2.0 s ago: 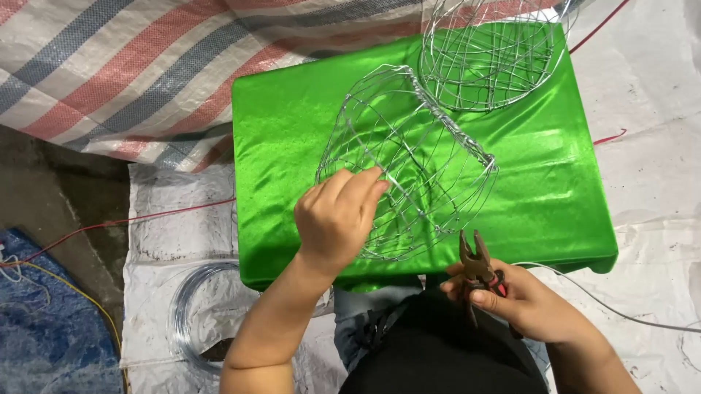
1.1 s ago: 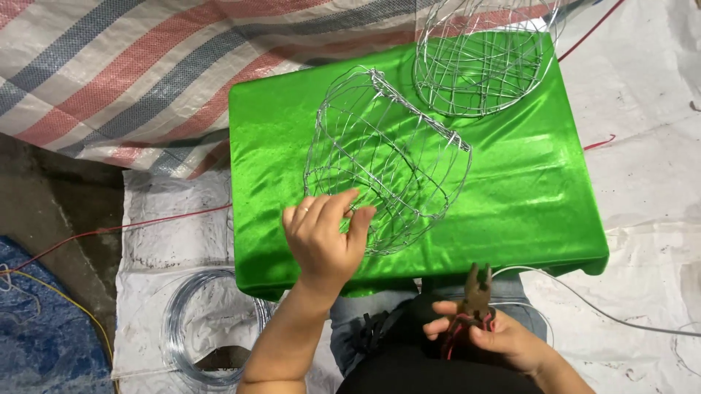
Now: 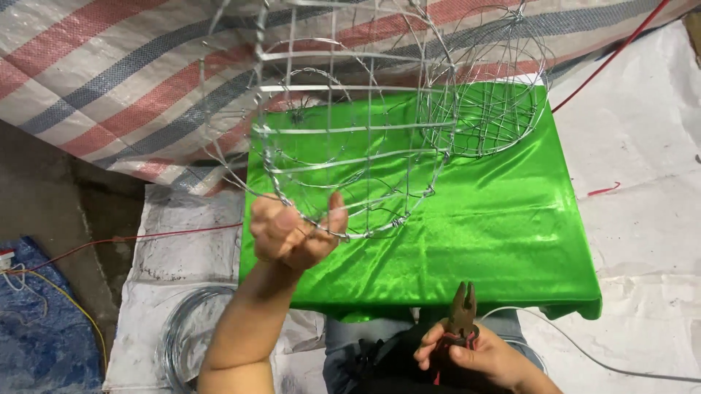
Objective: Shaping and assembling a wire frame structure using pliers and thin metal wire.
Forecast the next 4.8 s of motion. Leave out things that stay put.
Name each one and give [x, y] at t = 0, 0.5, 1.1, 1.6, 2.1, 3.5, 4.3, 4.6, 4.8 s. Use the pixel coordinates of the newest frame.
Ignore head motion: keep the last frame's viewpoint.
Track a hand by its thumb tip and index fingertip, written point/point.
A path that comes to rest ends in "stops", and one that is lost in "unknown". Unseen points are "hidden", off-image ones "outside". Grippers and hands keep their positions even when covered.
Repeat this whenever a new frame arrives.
domed wire cage frame: [334, 104] [398, 151] [413, 169] [408, 171] [386, 158] [383, 150] [402, 161] stops
red-handled pliers: [460, 331] [506, 268] [503, 254] [511, 246] [508, 282] [467, 289] [483, 284] stops
left hand: [332, 199]/[297, 212] [386, 221]/[368, 254] [392, 281]/[383, 275] [372, 248]/[368, 240] [357, 226]/[350, 234] [405, 237]/[401, 254] [424, 252]/[421, 260] [433, 258]/[427, 257] [436, 257]/[427, 265]
right hand: [450, 354]/[427, 343] [479, 271]/[471, 238] [477, 248]/[474, 236] [482, 240]/[481, 228] [483, 290]/[474, 258] [448, 307]/[444, 276] [463, 295]/[466, 278] [467, 298]/[471, 280] [465, 300]/[465, 282]

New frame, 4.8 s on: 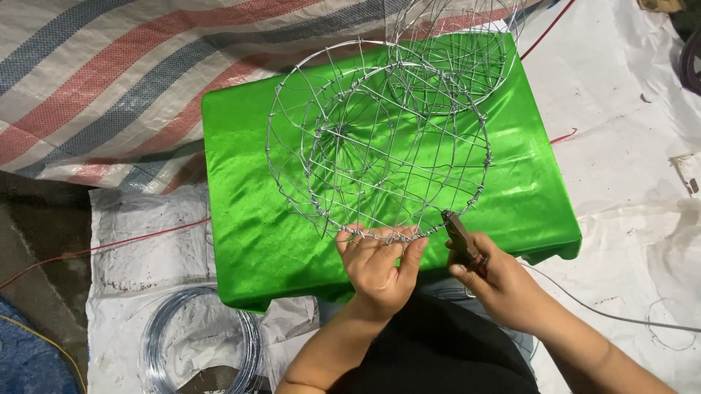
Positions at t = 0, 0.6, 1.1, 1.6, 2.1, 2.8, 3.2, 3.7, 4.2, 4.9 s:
domed wire cage frame: [378, 140] [354, 138] [355, 136] [383, 132] [376, 121] [329, 112] [354, 125] [370, 139] [391, 141] [444, 157]
red-handled pliers: [469, 255] [447, 288] [453, 274] [462, 251] [449, 238] [463, 242] [490, 261] [531, 261] [543, 273] [557, 298]
left hand: [424, 235]/[415, 246] [388, 240]/[391, 240] [386, 237]/[390, 244] [414, 231]/[405, 248] [410, 223]/[397, 234] [370, 206]/[371, 217] [397, 226]/[390, 235] [412, 239]/[399, 259] [432, 241]/[420, 246] [454, 246]/[441, 248]
right hand: [452, 272]/[450, 254] [443, 313]/[423, 286] [446, 295]/[429, 277] [452, 273]/[454, 247] [427, 251]/[435, 233] [451, 267]/[446, 241] [482, 284]/[482, 288] [523, 287]/[535, 289] [533, 289]/[563, 307] [512, 280]/[531, 298]

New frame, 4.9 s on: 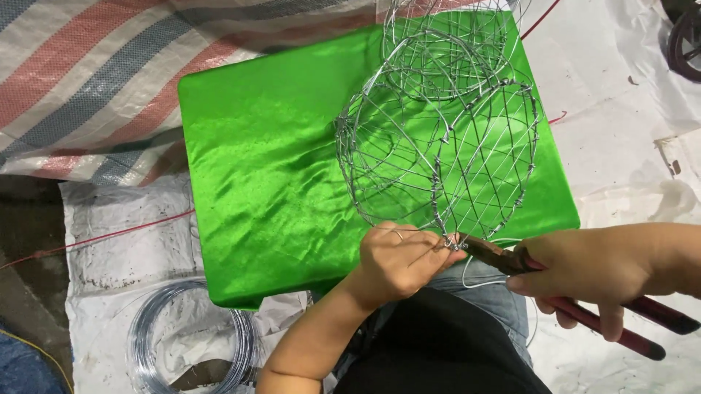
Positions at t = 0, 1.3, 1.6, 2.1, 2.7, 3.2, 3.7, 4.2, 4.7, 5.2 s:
domed wire cage frame: [436, 140] [328, 91] [359, 104] [400, 117] [426, 129] [439, 131] [419, 123] [383, 105] [320, 95] [332, 107]
red-handled pliers: [548, 278] [465, 248] [484, 244] [542, 259] [557, 272] [561, 278] [536, 272] [489, 232] [458, 236] [487, 222]
left hand: [447, 231]/[434, 234] [369, 192]/[363, 203] [397, 205]/[389, 216] [440, 221]/[426, 226] [459, 231]/[447, 237] [467, 234]/[453, 235] [463, 229]/[451, 235] [446, 219]/[428, 240] [356, 184]/[352, 195] [382, 218]/[356, 219]
right hand: [503, 262]/[521, 279] [452, 272]/[435, 254] [476, 266]/[472, 275] [525, 278]/[546, 293] [521, 271]/[559, 301] [527, 287]/[565, 318] [510, 281]/[527, 300] [472, 256]/[483, 232] [442, 258]/[434, 223] [473, 238]/[461, 203]

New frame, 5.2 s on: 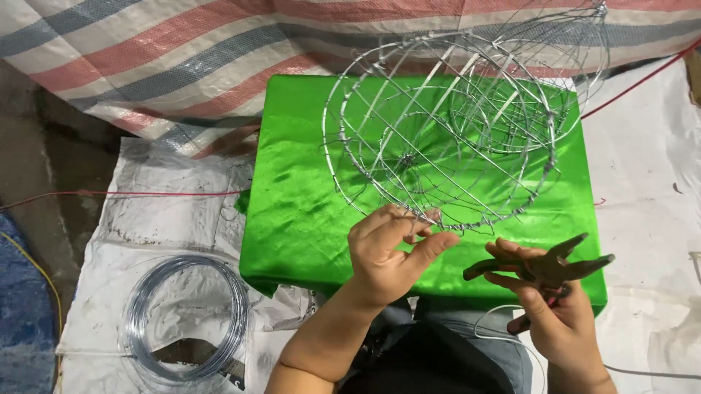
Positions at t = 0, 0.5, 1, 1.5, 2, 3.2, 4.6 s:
domed wire cage frame: [438, 131] [455, 170] [439, 187] [443, 215] [436, 217] [418, 145] [428, 114]
red-handled pliers: [539, 274] [540, 269] [519, 284] [504, 312] [486, 316] [477, 280] [472, 269]
left hand: [456, 240]/[430, 235] [453, 282]/[436, 283] [397, 267]/[376, 279] [394, 233]/[392, 202] [405, 217]/[400, 214] [329, 179]/[338, 174] [378, 176]/[351, 136]
right hand: [521, 286]/[516, 250] [524, 279]/[520, 249] [490, 291]/[494, 270] [468, 314]/[473, 296] [455, 318]/[465, 303] [461, 289]/[461, 265] [458, 279]/[450, 252]

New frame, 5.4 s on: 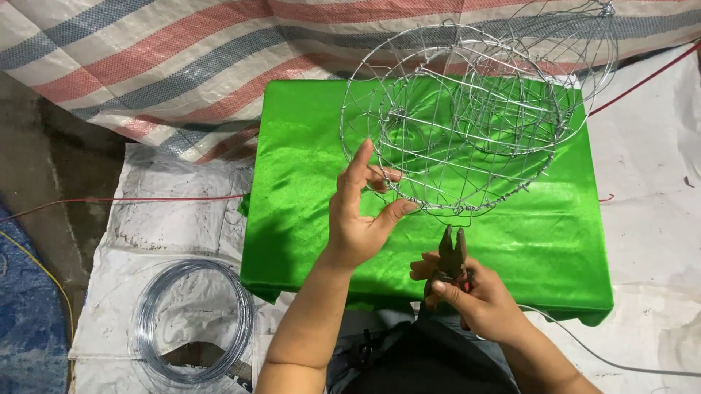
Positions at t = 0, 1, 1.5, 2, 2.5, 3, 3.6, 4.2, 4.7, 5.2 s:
domed wire cage frame: [451, 120] [442, 117] [435, 116] [454, 131] [454, 132] [456, 136] [457, 141] [446, 129] [447, 129] [482, 151]
red-handled pliers: [451, 274] [450, 245] [451, 275] [484, 268] [482, 271] [477, 273] [484, 287] [457, 248] [482, 266] [523, 301]
left hand: [416, 205]/[367, 146] [413, 211]/[391, 177] [414, 214]/[394, 185] [435, 232]/[422, 204] [437, 231]/[424, 206] [441, 234]/[428, 209] [440, 235]/[431, 213] [433, 225]/[414, 199] [437, 232]/[420, 206] [461, 236]/[459, 215]
right hand: [438, 287]/[427, 257] [431, 258]/[433, 230] [441, 291]/[429, 261] [479, 293]/[470, 264] [472, 293]/[466, 273] [459, 290]/[461, 282] [466, 299]/[473, 299] [442, 269]/[450, 246] [470, 291]/[458, 257] [516, 323]/[499, 289]

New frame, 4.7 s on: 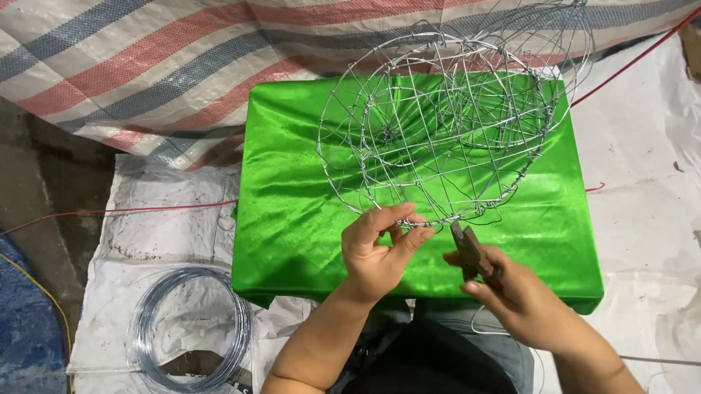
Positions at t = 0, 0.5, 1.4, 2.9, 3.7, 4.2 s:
domed wire cage frame: [434, 129] [471, 148] [469, 167] [445, 158] [414, 177] [395, 204]
red-handled pliers: [478, 263] [521, 295] [503, 309] [489, 307] [517, 253] [492, 269]
left hand: [430, 233]/[411, 208] [455, 235]/[452, 214] [436, 234]/[437, 220] [380, 206]/[394, 203] [305, 264]/[332, 244] [294, 271]/[304, 242]
right hand: [467, 289]/[453, 255] [515, 317]/[496, 284] [491, 316]/[478, 319] [483, 321]/[458, 296] [501, 257]/[497, 241] [476, 268]/[473, 260]

